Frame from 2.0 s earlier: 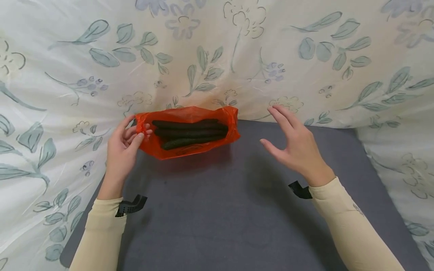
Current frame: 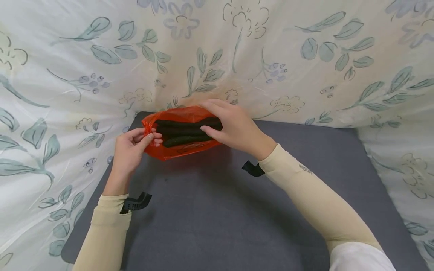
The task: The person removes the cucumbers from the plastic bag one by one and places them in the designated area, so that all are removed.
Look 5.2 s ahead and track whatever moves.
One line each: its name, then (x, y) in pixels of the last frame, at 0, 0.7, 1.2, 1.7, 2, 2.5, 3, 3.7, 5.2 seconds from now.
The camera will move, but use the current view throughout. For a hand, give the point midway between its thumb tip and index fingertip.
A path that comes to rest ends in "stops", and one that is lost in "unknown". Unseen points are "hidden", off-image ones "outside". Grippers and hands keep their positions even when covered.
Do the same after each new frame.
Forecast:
left hand: (156, 132) (157, 133) (158, 136) (157, 138) (158, 138) (158, 137) (159, 139) (160, 144) (160, 146)
right hand: (200, 116) (185, 115) (181, 116) (177, 121) (178, 122) (176, 128) (176, 129) (177, 120) (183, 130)

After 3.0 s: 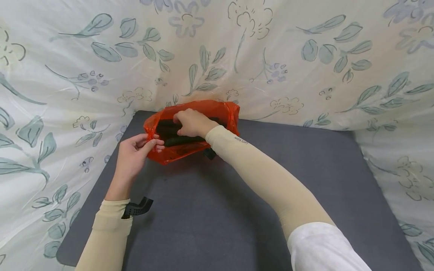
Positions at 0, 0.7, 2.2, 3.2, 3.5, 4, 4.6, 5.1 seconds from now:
left hand: (159, 138) (160, 143) (160, 146) (160, 149) (160, 148) (158, 147) stops
right hand: (176, 129) (178, 120) (182, 130) (185, 132) (185, 131) (185, 130) (186, 134) (187, 135)

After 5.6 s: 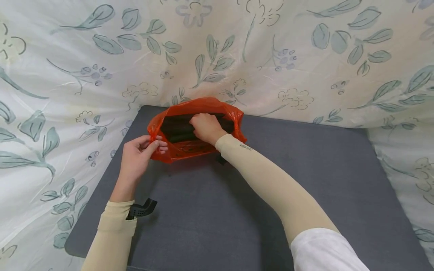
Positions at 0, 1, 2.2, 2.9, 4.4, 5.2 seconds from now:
red plastic bag: (195, 139) (195, 137) (193, 134) (192, 137) (185, 143) (193, 137)
dark green cucumber: (189, 128) (190, 126) (190, 122) (187, 125) (169, 130) (201, 121)
left hand: (162, 139) (160, 140) (152, 131) (152, 131) (152, 133) (156, 131)
right hand: (194, 128) (194, 124) (199, 123) (198, 124) (184, 129) (217, 122)

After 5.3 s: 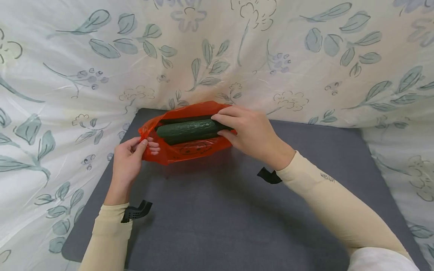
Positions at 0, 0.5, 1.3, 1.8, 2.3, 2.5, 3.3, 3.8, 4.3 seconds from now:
dark green cucumber: (202, 126) (224, 123) (262, 115) (273, 115) (282, 114) (281, 117) (279, 123) (278, 126) (278, 129)
right hand: (217, 127) (237, 124) (274, 116) (283, 116) (290, 115) (289, 117) (285, 124) (284, 127) (283, 130)

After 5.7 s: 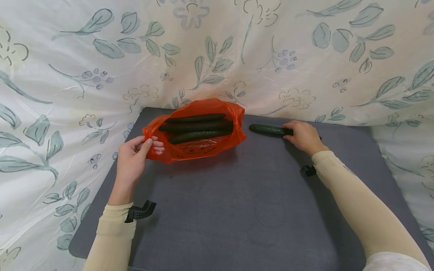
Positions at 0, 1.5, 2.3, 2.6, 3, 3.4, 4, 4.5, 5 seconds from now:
dark green cucumber: (282, 132) (282, 136) (270, 138) stops
right hand: (286, 133) (285, 135) (284, 131) (283, 129) (280, 126) (276, 124) (269, 120) (259, 118) (247, 117)

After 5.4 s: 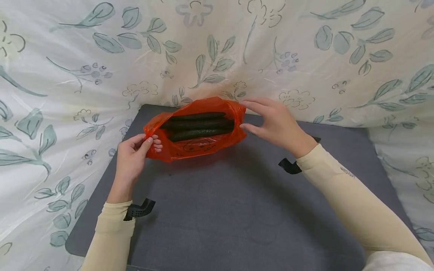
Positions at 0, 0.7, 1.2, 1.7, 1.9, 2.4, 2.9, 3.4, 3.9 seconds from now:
right hand: (242, 116) (231, 116) (220, 118) (210, 119) (208, 120) (202, 121) (199, 124) (196, 125) (195, 123)

